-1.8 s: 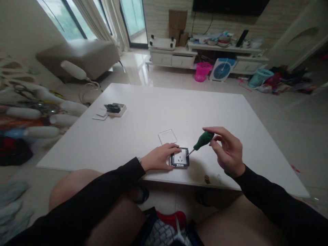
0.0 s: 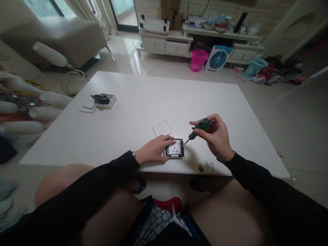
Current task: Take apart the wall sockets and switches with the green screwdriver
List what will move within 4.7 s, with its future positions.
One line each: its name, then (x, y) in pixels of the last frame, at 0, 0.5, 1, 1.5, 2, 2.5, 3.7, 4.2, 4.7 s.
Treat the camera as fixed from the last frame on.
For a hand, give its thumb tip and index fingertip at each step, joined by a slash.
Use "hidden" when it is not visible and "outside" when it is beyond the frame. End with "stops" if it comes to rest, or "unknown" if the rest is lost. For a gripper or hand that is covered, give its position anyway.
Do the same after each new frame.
green screwdriver: (198, 130) (195, 127) (197, 129) (195, 137) (186, 145) (185, 148) (211, 121) (205, 127) (199, 131)
left hand: (168, 158)/(177, 144) (169, 158)/(177, 145) (169, 158)/(177, 145) (169, 159)/(177, 145) (169, 158)/(177, 145) (170, 159)/(178, 147) (168, 148)/(168, 133) (166, 157)/(173, 136) (171, 160)/(175, 140)
right hand: (192, 130)/(205, 123) (200, 124)/(199, 117) (196, 127)/(198, 115) (186, 141)/(187, 140) (184, 148)/(183, 148) (184, 150)/(183, 149) (205, 123)/(204, 113) (202, 127)/(204, 115) (196, 132)/(197, 122)

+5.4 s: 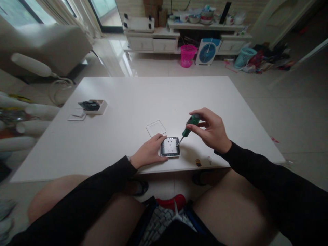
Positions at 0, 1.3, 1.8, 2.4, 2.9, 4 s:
green screwdriver: (190, 126) (189, 129) (187, 129) (185, 130) stops
right hand: (186, 126)/(188, 117) (184, 134)/(186, 121) (184, 134)/(184, 121) (185, 134)/(184, 122) (187, 134)/(187, 120) (185, 137)/(186, 123)

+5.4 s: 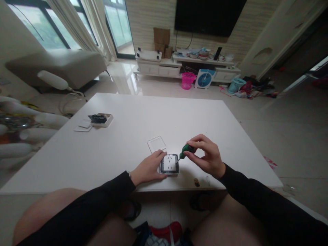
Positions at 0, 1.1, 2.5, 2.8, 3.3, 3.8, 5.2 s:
right hand: (186, 153)/(185, 146) (187, 152)/(185, 145) (187, 150)/(184, 140) stops

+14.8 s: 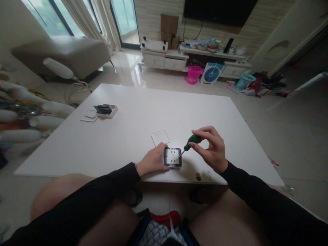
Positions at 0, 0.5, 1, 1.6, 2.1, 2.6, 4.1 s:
green screwdriver: (192, 142) (190, 141) (191, 140) (192, 140) (202, 137) (195, 149) (191, 156)
left hand: (170, 168)/(168, 151) (170, 168)/(167, 149) (171, 169)/(169, 151) (172, 168)/(169, 150) (171, 169)/(169, 149) (171, 166)/(167, 146) (170, 151)/(173, 152)
right hand: (192, 142)/(191, 132) (193, 142)/(192, 131) (192, 142)/(191, 129) (188, 144)/(191, 130) (201, 138)/(205, 125) (190, 151)/(184, 147) (179, 149)/(182, 152)

